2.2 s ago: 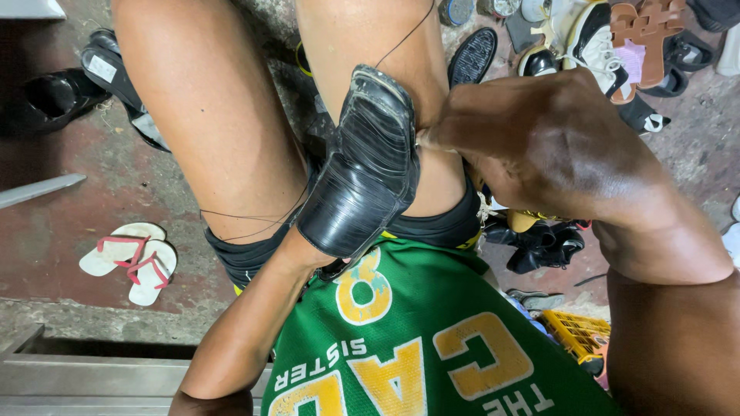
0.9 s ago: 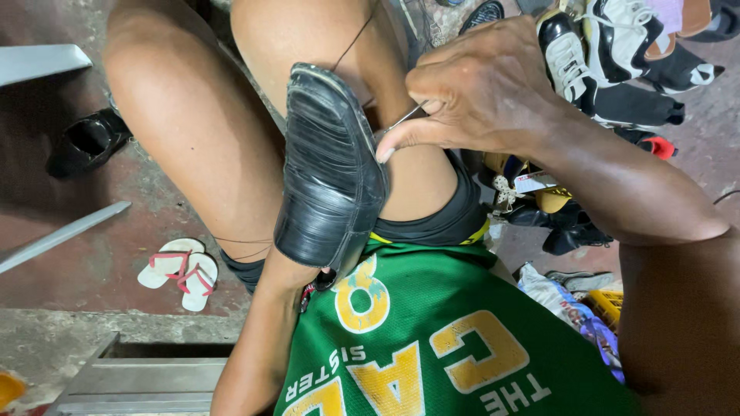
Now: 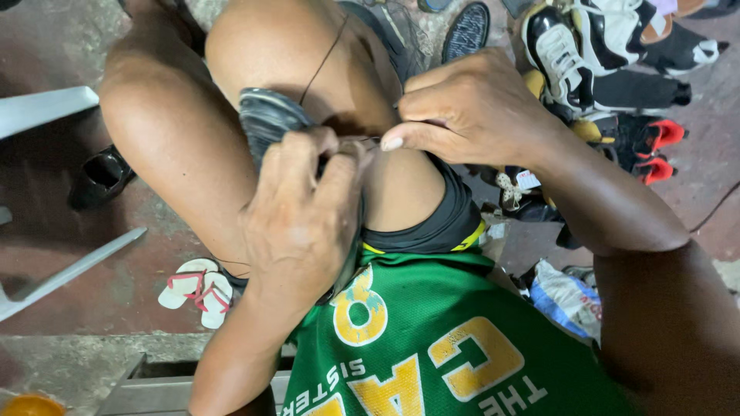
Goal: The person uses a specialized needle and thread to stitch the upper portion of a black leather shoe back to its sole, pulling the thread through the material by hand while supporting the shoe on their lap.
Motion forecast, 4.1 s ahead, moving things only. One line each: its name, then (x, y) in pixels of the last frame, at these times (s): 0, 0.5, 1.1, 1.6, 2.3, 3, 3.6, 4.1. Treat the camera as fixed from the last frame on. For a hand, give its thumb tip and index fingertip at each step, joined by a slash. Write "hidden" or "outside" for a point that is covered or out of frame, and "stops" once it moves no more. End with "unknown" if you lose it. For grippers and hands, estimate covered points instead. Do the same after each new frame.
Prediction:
black leather loafer: (295, 156) (318, 181) (322, 187) (318, 190) (301, 179) (318, 173) (317, 175) (327, 162)
stitching awl with yellowish handle: (419, 125) (382, 47) (364, 37) (524, 37) (369, 145) (448, 131) (365, 133) (354, 115)
black stitching thread: (368, 139) (324, 76) (324, 68) (356, 121) (342, 167) (347, 124) (353, 133) (281, 279)
left hand: (360, 166)/(358, 142) (317, 184)/(306, 166) (286, 182)/(284, 170) (272, 169)/(271, 148) (375, 175)/(311, 81) (378, 175)/(291, 98) (294, 268)/(256, 251) (262, 315)/(256, 343)
right hand: (387, 153)/(437, 128) (369, 57)/(381, 52) (366, 44)/(368, 31) (473, 49)/(476, 37) (349, 151)/(356, 137) (471, 101)/(465, 71) (330, 186)/(320, 88) (315, 154)/(314, 72)

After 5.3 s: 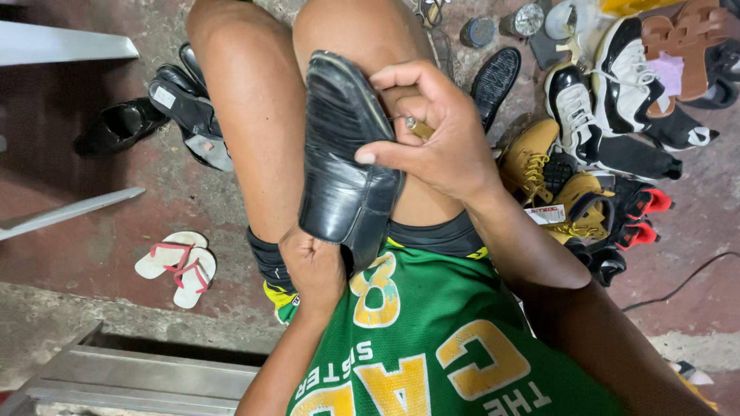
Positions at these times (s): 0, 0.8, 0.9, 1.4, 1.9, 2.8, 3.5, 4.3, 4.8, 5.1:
black leather loafer: (349, 162) (340, 149) (339, 146) (336, 157) (321, 189) (350, 177) (338, 167) (294, 214) (311, 187) (337, 184)
stitching awl with yellowish handle: (413, 125) (396, 103) (392, 96) (431, 51) (346, 157) (431, 54) (532, 98) (298, 207) (328, 185) (372, 165)
black stitching thread: hidden (370, 107) (362, 122) (381, 106) (420, 92) (386, 90) (414, 102) (408, 119) (421, 99) (421, 99)
left hand: (331, 217)/(336, 224) (315, 213)/(324, 198) (317, 216)/(321, 197) (334, 234)/(340, 214) (352, 241)/(356, 254) (267, 256)/(288, 252) (360, 152)/(275, 40) (269, 275)/(229, 97) (333, 233)/(249, 105) (347, 182)/(302, 74)
right hand: (367, 158)/(382, 88) (364, 165)/(369, 37) (349, 148)/(352, 62) (393, 63)/(406, 89) (306, 156)/(336, 149) (402, 39)/(409, 66) (542, 71)/(510, 95) (340, 221)/(288, 200) (377, 207)/(327, 183) (426, 180)/(379, 157)

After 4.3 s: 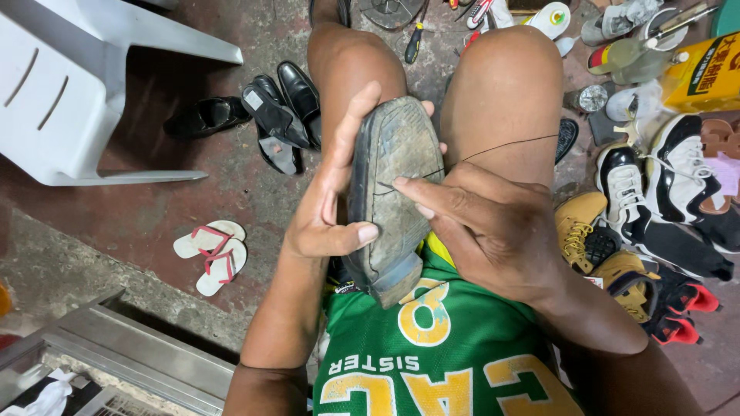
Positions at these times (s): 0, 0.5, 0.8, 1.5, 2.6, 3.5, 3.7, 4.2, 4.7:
black leather loafer: (391, 196) (405, 180) (424, 184) (443, 196) (447, 203) (459, 200) (465, 203) (455, 204) (452, 212)
stitching awl with yellowish handle: (399, 190) (430, 177) (464, 172) (493, 187) hidden (587, 215) (592, 213) (543, 209) (558, 189)
black stitching thread: (491, 148) (506, 135) (506, 135) (506, 135) (506, 135) (506, 135) (488, 130) (498, 130) (493, 136)
left hand: (366, 237)/(372, 91) (415, 222)/(385, 101) (439, 181)/(423, 90) (480, 204)/(485, 114) (424, 196)/(411, 108) (356, 225)/(346, 189) (356, 231)/(348, 224) (375, 251)/(382, 256) (417, 252)/(421, 254)
right hand: (425, 212)/(399, 179) (460, 207)/(436, 173) (504, 197)/(476, 165) (537, 207)/(508, 186) (536, 204)/(516, 192) (556, 207)/(550, 202) (566, 212)/(557, 206) (557, 218)/(535, 205) (569, 213)/(549, 197)

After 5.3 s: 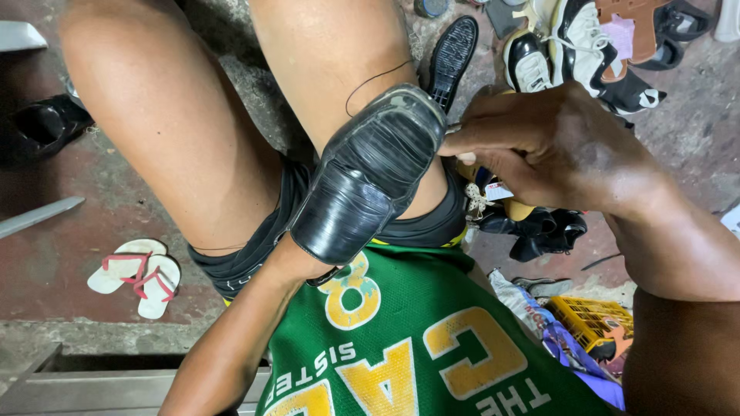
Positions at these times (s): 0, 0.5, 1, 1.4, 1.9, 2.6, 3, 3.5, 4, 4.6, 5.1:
black leather loafer: (370, 176) (367, 186) (354, 172) (344, 183) (332, 183) (321, 183) (374, 167) (374, 117) (375, 113) (398, 139) (388, 174)
stitching awl with yellowish handle: (453, 129) (448, 133) hidden hidden hidden (483, 128) (475, 136) (466, 133) (473, 131) (461, 158) (440, 74)
black stitching thread: (372, 79) (370, 82) (375, 70) (358, 74) (380, 73) (408, 137) (417, 138) (440, 133) (442, 129) (502, 54) (429, 69)
left hand: (372, 222)/(376, 178) (380, 207)/(391, 162) (356, 214)/(363, 173) (332, 230)/(342, 194) (313, 233)/(332, 198) (296, 266)/(320, 232) (359, 210)/(348, 189) (418, 153)/(427, 134) (425, 148)/(427, 128) (414, 165)/(415, 160) (369, 181)/(357, 155)
right hand: (468, 150)/(446, 144) (466, 159)/(436, 149) (444, 150)/(436, 143) (440, 168)/(446, 153) (409, 179)/(458, 141) (441, 133)/(486, 128) (436, 142)/(479, 141) (433, 136)/(482, 135) (432, 136)/(479, 133) (436, 182)/(451, 170) (410, 73)/(420, 64)

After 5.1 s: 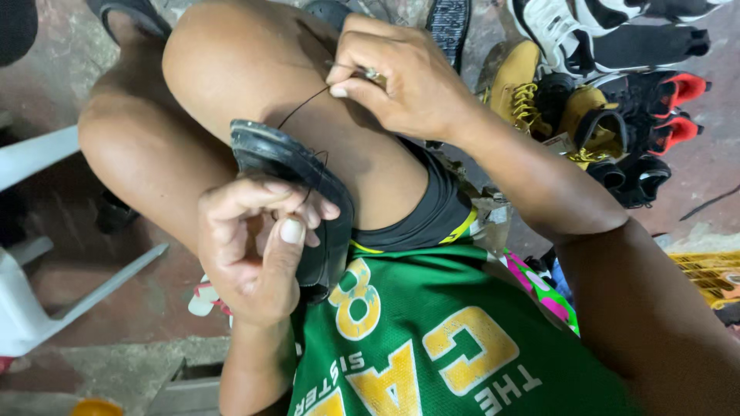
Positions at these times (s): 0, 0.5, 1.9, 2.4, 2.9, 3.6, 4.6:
black leather loafer: (314, 202) (317, 216) (272, 201) (277, 207) (265, 218) (262, 204) (274, 206)
stitching awl with yellowish handle: (372, 75) (513, 18) (418, 149) (384, 133) (354, 141) (351, 120) (366, 160)
black stitching thread: (303, 104) (341, 131) (351, 166) (361, 139) (276, 300) (232, 260) (310, 139)
left hand: (294, 216)/(276, 196) (280, 210)/(263, 191) (377, 185)/(305, 133) (267, 278)/(213, 247) (269, 312)/(268, 344) (287, 281)/(279, 266) (286, 245)/(292, 233)
right hand: (342, 84)/(347, 73) (442, 54)/(459, 44) (442, 127)/(424, 90) (360, 169)/(343, 94) (322, 176)/(307, 111) (326, 161)/(312, 97) (344, 207)/(288, 97)

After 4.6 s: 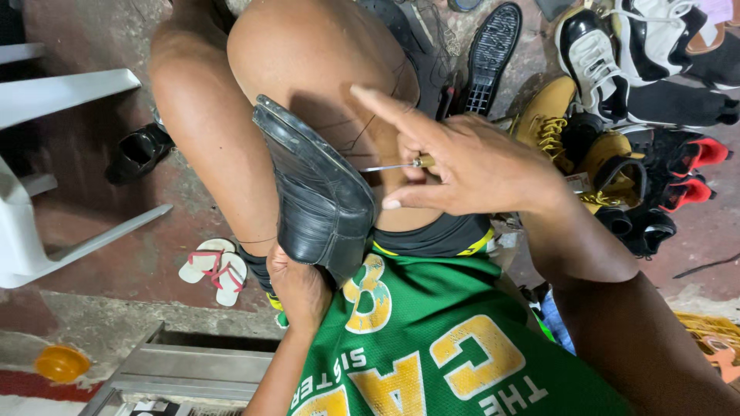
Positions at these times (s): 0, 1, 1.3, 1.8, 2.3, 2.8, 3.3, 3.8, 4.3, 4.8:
black leather loafer: (321, 191) (312, 194) (312, 219) (329, 205) (332, 199) (288, 234) (274, 246) (282, 235) (313, 229) (325, 231)
stitching awl with yellowish handle: (419, 163) (348, 248) (351, 252) (419, 190) (486, 128) (421, 175) (279, 253) (296, 239) (347, 226) (418, 181)
black stitching thread: (361, 133) (376, 88) (379, 90) (385, 114) (393, 110) (359, 166) (366, 165) (380, 154) stops
left hand: (304, 233)/(313, 222) (347, 244)/(350, 232) (351, 245)/(351, 226) (259, 273)/(275, 260) (379, 173)/(259, 89) (277, 263)/(212, 135) (263, 282)/(222, 154) (295, 275)/(237, 149) (332, 249)/(300, 131) (353, 234)/(324, 123)
right hand: (384, 206)/(359, 87) (294, 237)/(323, 220) (293, 198)/(322, 197) (394, 132)/(405, 149) (499, 88)/(465, 104) (423, 160)/(418, 170) (321, 251)/(269, 254) (349, 250)/(288, 240) (419, 235)/(353, 221) (455, 221)/(394, 188)

